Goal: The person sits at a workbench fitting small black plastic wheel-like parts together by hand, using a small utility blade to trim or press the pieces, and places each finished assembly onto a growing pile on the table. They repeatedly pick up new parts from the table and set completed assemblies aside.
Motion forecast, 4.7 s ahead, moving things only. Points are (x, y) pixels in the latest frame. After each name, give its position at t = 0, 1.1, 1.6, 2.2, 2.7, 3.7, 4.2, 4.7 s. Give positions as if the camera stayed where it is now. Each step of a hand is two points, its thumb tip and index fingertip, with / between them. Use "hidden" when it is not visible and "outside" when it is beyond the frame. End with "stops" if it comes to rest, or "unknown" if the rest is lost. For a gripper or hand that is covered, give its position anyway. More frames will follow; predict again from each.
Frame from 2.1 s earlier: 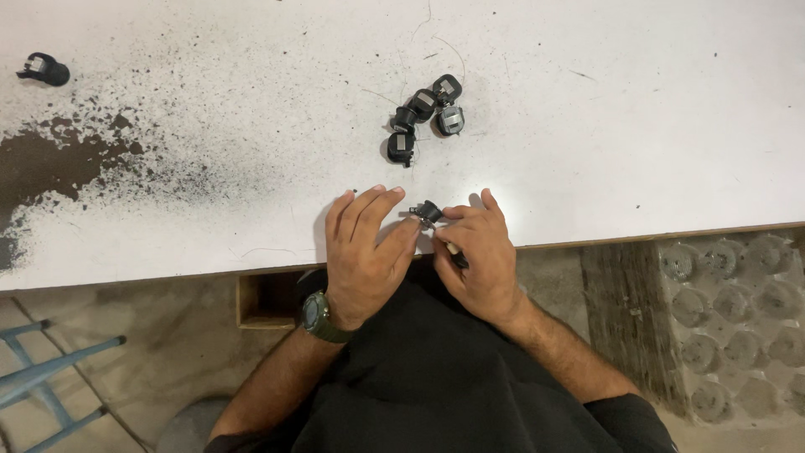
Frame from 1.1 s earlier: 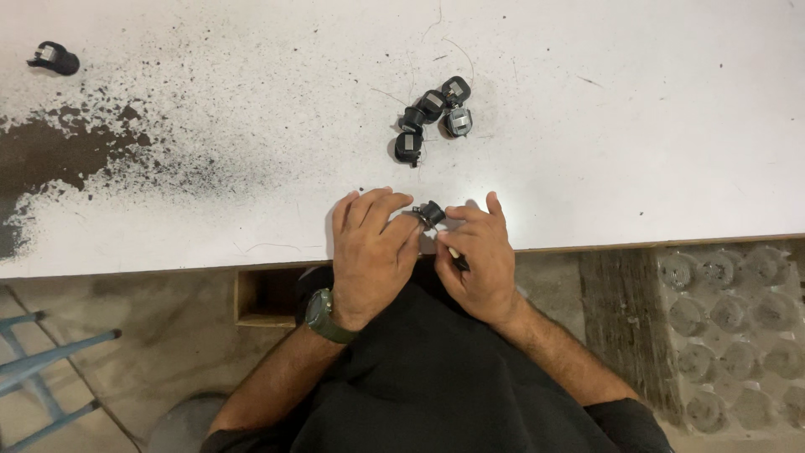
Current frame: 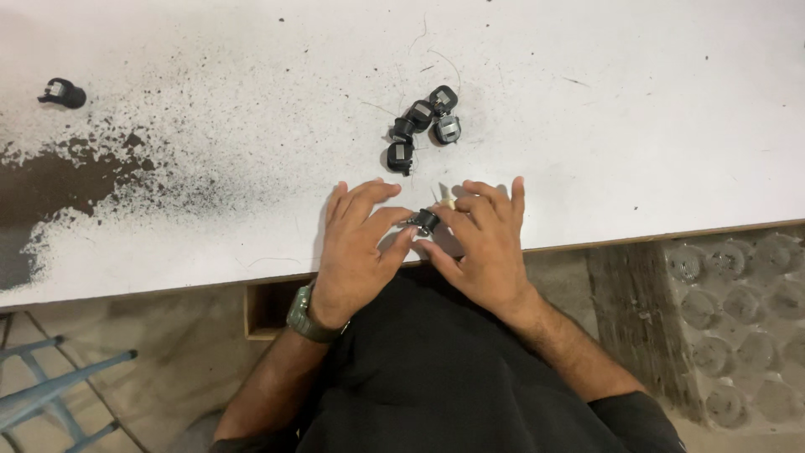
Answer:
black plastic spool part: (425, 223) (429, 232) (434, 233) (449, 216) (504, 177) stops
black plastic spool part: (399, 156) (399, 156) (399, 156) (399, 156) (410, 149) (416, 233) (434, 241) (434, 230)
small utility blade with taped handle: (448, 201) (451, 210) (456, 267) (473, 248) (521, 204) (453, 212) (458, 217) (461, 218)
left hand: (410, 233)/(407, 214) (408, 240)/(404, 227) (420, 245)/(413, 242) (421, 243)/(414, 236) (429, 159)/(404, 145) (394, 254)/(403, 222) (425, 250)/(432, 226) (424, 247)/(439, 228)
right hand: (432, 242)/(437, 212) (436, 250)/(443, 224) (441, 260)/(444, 251) (459, 235)/(457, 228) (506, 197)/(508, 183) (427, 257)/(441, 226) (442, 255)/(452, 230) (434, 252)/(453, 229)

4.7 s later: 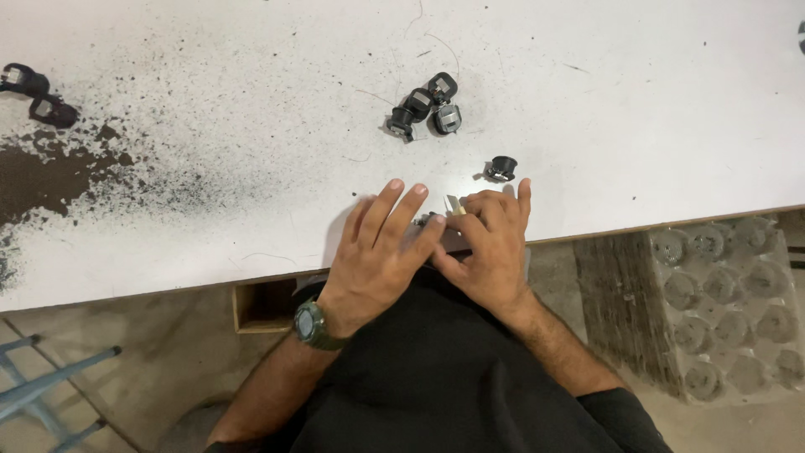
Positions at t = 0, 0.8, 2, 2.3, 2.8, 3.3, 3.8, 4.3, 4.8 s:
black plastic spool part: (430, 221) (430, 223) (429, 225) (431, 223) (432, 229) (435, 231) (436, 229) (440, 230) (527, 134)
small utility blade with taped handle: (457, 208) (456, 261) (452, 268) (448, 243) (446, 210) (448, 211) (461, 263) (457, 266) (513, 185)
left hand: (420, 239)/(436, 220) (418, 242)/(418, 234) (416, 240)/(416, 231) (413, 240)/(409, 228) (415, 238)/(415, 224) (421, 236)/(418, 224) (419, 239)/(411, 236) (425, 247)/(421, 239) (388, 139)/(405, 121)
right hand: (429, 243)/(448, 220) (442, 255)/(445, 246) (437, 251)/(437, 249) (444, 248)/(436, 245) (431, 244)/(439, 219) (431, 246)/(440, 222) (443, 256)/(449, 245) (443, 250)/(445, 246) (514, 203)/(507, 192)

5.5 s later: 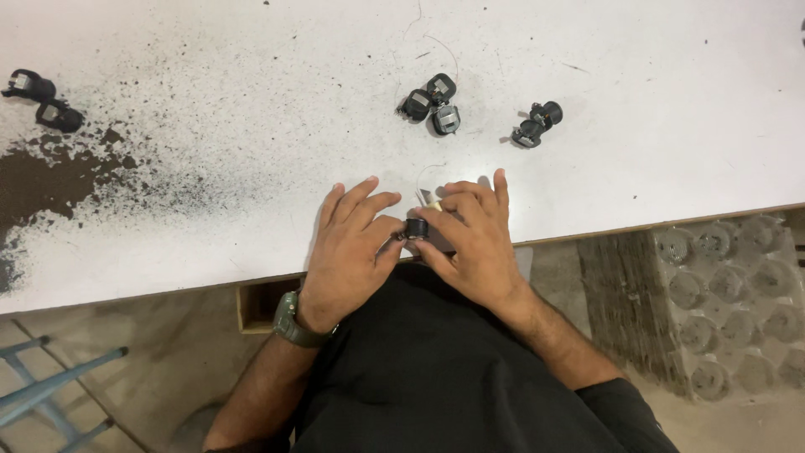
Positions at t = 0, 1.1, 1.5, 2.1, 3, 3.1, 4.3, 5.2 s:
black plastic spool part: (415, 228) (431, 229) (431, 228) (427, 226) (434, 226) (435, 225) (422, 229) (535, 153)
small utility blade with taped handle: (430, 201) (456, 268) (456, 270) (454, 274) (454, 210) (454, 211) (461, 218) (540, 188)
left hand: (397, 241)/(397, 224) (420, 250)/(419, 242) (425, 248)/(424, 244) (419, 245)/(418, 238) (412, 240)/(412, 229) (409, 241)/(408, 232) (411, 241)/(403, 240) (381, 190)/(381, 158)
right hand: (414, 247)/(418, 212) (444, 261)/(447, 253) (441, 263)/(443, 255) (440, 256)/(438, 255) (433, 245)/(441, 217) (432, 245)/(441, 218) (444, 248)/(447, 230) (526, 189)/(536, 176)

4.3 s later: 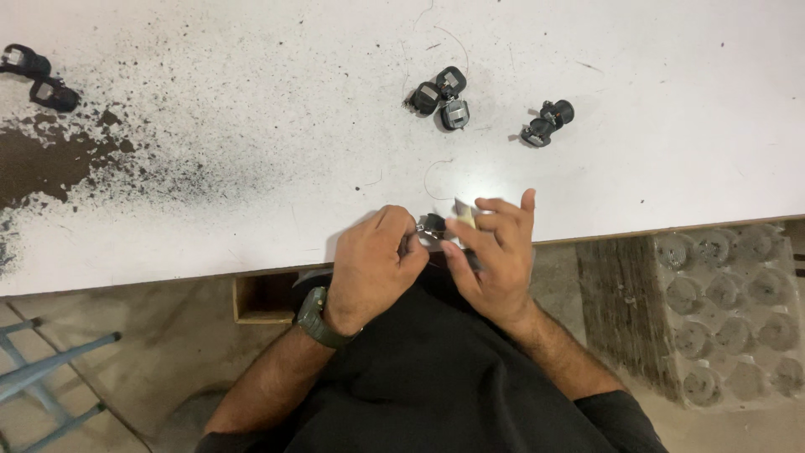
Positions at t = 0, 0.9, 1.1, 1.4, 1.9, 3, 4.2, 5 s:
black plastic spool part: (431, 226) (546, 152) (628, 147) stops
black plastic spool part: (454, 115) (454, 115) (454, 115) (448, 155) (437, 217) (457, 221) stops
small utility blade with taped handle: (465, 215) (548, 188) (538, 186) (533, 179) (455, 183) (491, 219) (469, 264) (489, 198)
left hand: (414, 237)/(406, 235) (386, 184)/(388, 151) (465, 145)/(428, 120) (441, 172)/(436, 143) (409, 216)/(438, 200) (438, 247)/(430, 225) (436, 234)/(433, 231) (434, 232)/(430, 199)
right hand: (447, 245)/(451, 227) (533, 188)/(545, 176) (533, 198)/(542, 187) (527, 198)/(523, 188) (447, 230)/(442, 193) (467, 240)/(476, 225) (458, 256)/(461, 252) (471, 236)/(476, 212)

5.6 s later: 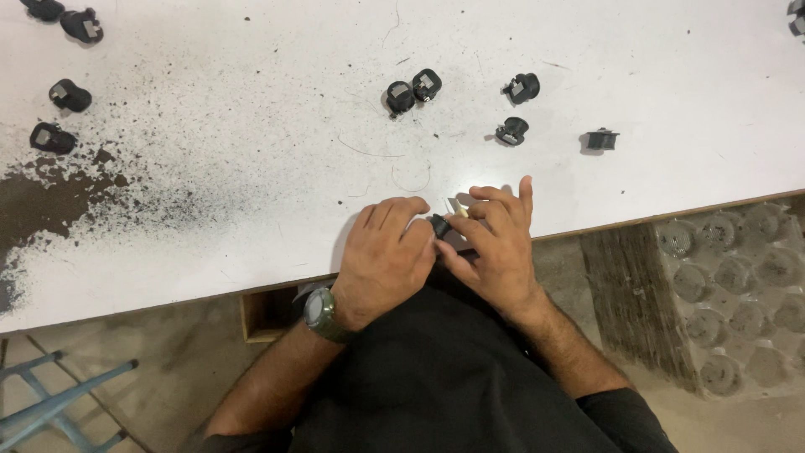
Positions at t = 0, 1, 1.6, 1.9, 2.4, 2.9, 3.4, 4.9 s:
black plastic spool part: (438, 226) (434, 228) (435, 233) (434, 231) (441, 231) (459, 212) (565, 133) (565, 133)
black plastic spool part: (400, 96) (400, 96) (400, 96) (400, 96) (400, 96) (400, 96) (403, 95) (441, 222)
small utility blade with taped handle: (459, 209) (457, 205) (452, 214) (456, 211) (461, 261) (482, 246) (480, 186) (463, 258)
left hand: (427, 240)/(423, 232) (415, 239)/(412, 227) (423, 234)/(419, 224) (414, 239)/(405, 238) (425, 242)/(418, 239) (429, 251)/(426, 242) (420, 104)/(410, 85) (430, 240)/(430, 230)
right hand: (440, 245)/(448, 220) (436, 246)/(446, 216) (434, 252)/(443, 224) (439, 250)/(449, 222) (447, 253)/(449, 245) (471, 225)/(468, 218) (482, 204)/(472, 191) (453, 253)/(456, 244)

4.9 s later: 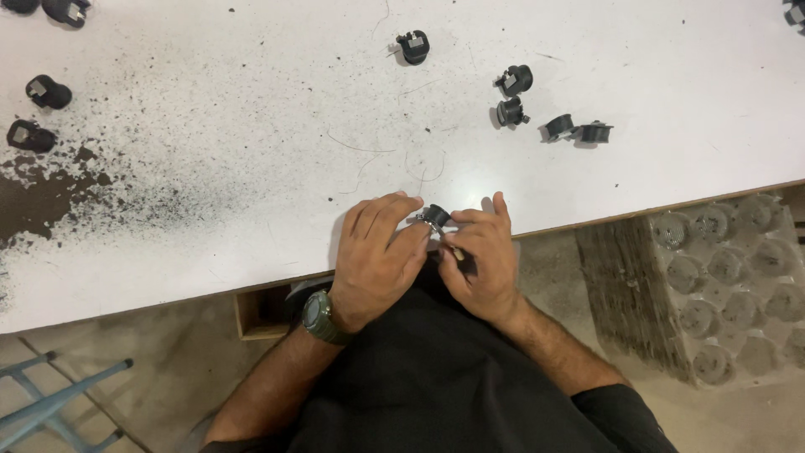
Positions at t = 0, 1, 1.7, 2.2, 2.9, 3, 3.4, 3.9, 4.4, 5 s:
black plastic spool part: (434, 218) (433, 219) (435, 218) (434, 224) (433, 227) (431, 227) (436, 224) (438, 224) (533, 123) (533, 123)
black plastic spool part: (413, 48) (413, 48) (413, 48) (413, 48) (413, 48) (413, 48) (413, 48) (413, 48) (413, 48) (429, 106)
small utility blade with taped handle: (457, 253) (454, 264) (467, 192) (453, 203) (455, 207) (462, 204) (453, 257) (455, 256) (496, 176) (478, 177)
left hand: (423, 235)/(423, 225) (420, 232)/(417, 225) (418, 235)/(436, 185) (414, 228)/(416, 218) (414, 225)/(412, 213) (409, 231)/(406, 222) (418, 233)/(409, 233) (418, 234)/(413, 233) (388, 154)/(375, 122) (420, 130)/(426, 108)
right hand: (447, 248)/(449, 240) (442, 253)/(443, 250) (448, 236)/(456, 208) (436, 240)/(441, 214) (434, 243)/(444, 218) (434, 243)/(442, 218) (440, 252)/(443, 243) (443, 249)/(447, 243) (486, 182)/(497, 165) (481, 198)/(470, 186)

